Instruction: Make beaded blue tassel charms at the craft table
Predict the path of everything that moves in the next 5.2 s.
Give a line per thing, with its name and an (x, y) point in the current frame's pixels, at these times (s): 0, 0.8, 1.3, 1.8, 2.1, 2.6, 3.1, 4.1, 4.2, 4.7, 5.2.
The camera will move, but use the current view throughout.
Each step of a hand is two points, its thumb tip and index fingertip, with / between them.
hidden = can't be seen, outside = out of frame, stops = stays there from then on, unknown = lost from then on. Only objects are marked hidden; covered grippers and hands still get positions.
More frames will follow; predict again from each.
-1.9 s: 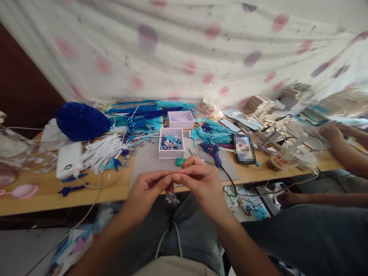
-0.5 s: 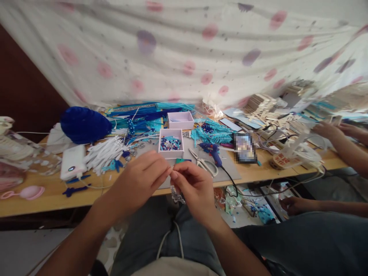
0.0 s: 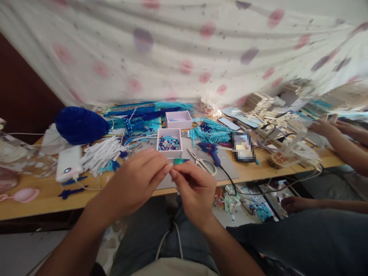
blue tassel charm with silver pendant and cord: (177, 198) (181, 196) (180, 196) (181, 196) (179, 196) (183, 196) (181, 198) (184, 205) (183, 205) (177, 207) (182, 205)
left hand: (168, 167)/(163, 177) (170, 173)/(177, 168) (172, 168)/(173, 172) (174, 168)/(174, 171) (175, 169)/(172, 175) (175, 168)/(173, 176) (175, 169)/(171, 178) (175, 169)/(171, 176) (173, 170)/(170, 178) (171, 172)/(168, 180) (176, 172)/(171, 181)
right hand: (171, 171)/(167, 174) (172, 175)/(171, 179) (174, 175)/(174, 177) (178, 172)/(177, 175) (177, 173)/(176, 176) (176, 175)/(175, 179) (176, 176)/(176, 180) (174, 177)/(174, 180) (173, 178)/(173, 181) (173, 180)/(173, 183) (177, 180)/(176, 184)

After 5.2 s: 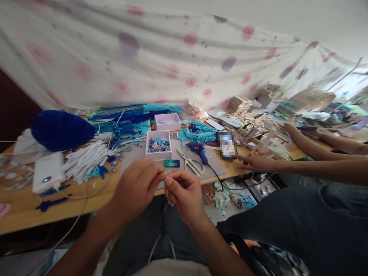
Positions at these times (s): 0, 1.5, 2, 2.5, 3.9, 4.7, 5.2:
blue tassel charm with silver pendant and cord: (170, 201) (176, 203) (167, 201) hidden (169, 193) (167, 193) (171, 195)
left hand: (164, 171)/(160, 179) (147, 176)/(155, 175) unknown
right hand: (165, 178)/(165, 182) (171, 178)/(170, 183) (169, 180)/(169, 186) (171, 180)/(171, 186) (171, 176)/(172, 180) (167, 173)/(168, 179) (167, 172)/(168, 178)

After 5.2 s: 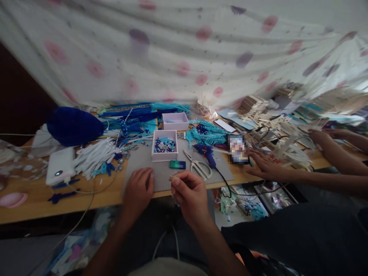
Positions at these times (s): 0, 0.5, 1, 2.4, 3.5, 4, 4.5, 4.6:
blue tassel charm with silver pendant and cord: (176, 202) (177, 198) (169, 192) (168, 183) (166, 189) (165, 188) (167, 194) (168, 196)
left hand: (152, 176)/(154, 170) (152, 176)/(155, 171) (153, 177)/(156, 170) (152, 178)/(154, 173) (152, 177)/(154, 173) (152, 180)/(157, 174) (168, 197)/(170, 188) (172, 200)/(172, 188)
right hand: (173, 176)/(173, 182) (176, 174)/(177, 180) (170, 166)/(170, 172) (158, 164)/(158, 168) (161, 164)/(163, 169) (160, 161)/(162, 167) (163, 161)/(165, 169) (165, 160)/(166, 168)

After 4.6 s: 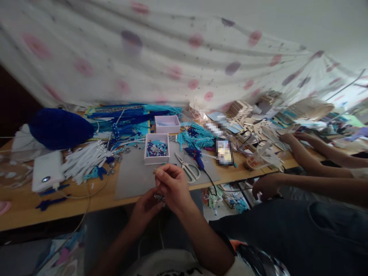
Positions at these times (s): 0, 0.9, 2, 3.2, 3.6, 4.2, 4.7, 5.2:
blue tassel charm with silver pendant and cord: (159, 199) (164, 210) (160, 203) (159, 191) (157, 183) (157, 183) (148, 163) (136, 157)
left hand: (163, 202)/(163, 190) (156, 199)/(169, 198) (159, 197)/(167, 194) (159, 201)/(168, 200) (161, 205)/(167, 199) (168, 217)/(168, 202) (159, 223)/(158, 210) (133, 172)/(132, 157)
right hand: (157, 170)/(158, 176) (159, 162)/(160, 166) (151, 145)/(154, 148) (151, 139)/(154, 142) (152, 127)/(155, 131) (150, 120)/(153, 124) (143, 97)/(144, 103) (125, 61)/(127, 69)

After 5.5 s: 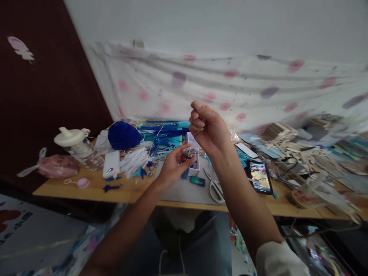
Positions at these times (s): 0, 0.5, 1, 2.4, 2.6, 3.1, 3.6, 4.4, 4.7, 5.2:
blue tassel charm with silver pendant and cord: (187, 157) (185, 164) (166, 167) (173, 180) (173, 182) (177, 180) (174, 179) (179, 179) stops
left hand: (197, 159)/(192, 148) (198, 162)/(197, 160) (181, 169)/(177, 171) (182, 183)/(176, 184) (184, 181)/(180, 182) (184, 173)/(182, 175) (179, 165)/(181, 167) (183, 170)/(182, 170) (181, 170)/(181, 169) (181, 168)/(178, 169)
right hand: (191, 100)/(193, 106) (198, 113)/(198, 116) (204, 159)/(202, 163) (195, 174)/(195, 184) (192, 165)/(193, 174) (182, 157)/(183, 160) (181, 152)/(182, 159) (181, 153)/(181, 160) (182, 156)/(180, 160) (185, 162)/(183, 157)

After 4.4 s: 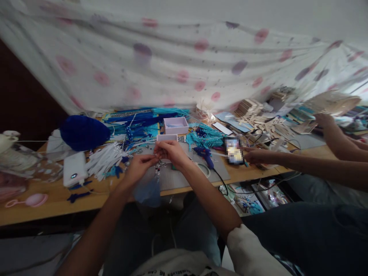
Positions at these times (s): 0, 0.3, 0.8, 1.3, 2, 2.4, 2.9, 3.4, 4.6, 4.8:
blue tassel charm with silver pendant and cord: (157, 170) (157, 171) (155, 171) (158, 181) (166, 190) (167, 194) (166, 198) (164, 195) (160, 189) (161, 189)
left hand: (160, 160)/(160, 159) (159, 160)/(159, 159) (156, 158)/(155, 160) (162, 169)/(161, 173) (165, 173)/(170, 182) (168, 177)/(168, 179) (165, 167)/(164, 172) (166, 163)/(166, 169) (170, 160)/(168, 164) (171, 162)/(169, 164)
right hand: (153, 142)/(155, 150) (155, 145)/(154, 149) (159, 151)/(158, 146) (161, 150)/(161, 147) (162, 175)/(169, 174) (162, 180)/(171, 180) (160, 185)/(171, 181) (162, 175)/(161, 177) (170, 150)/(170, 155) (174, 151)/(172, 155)

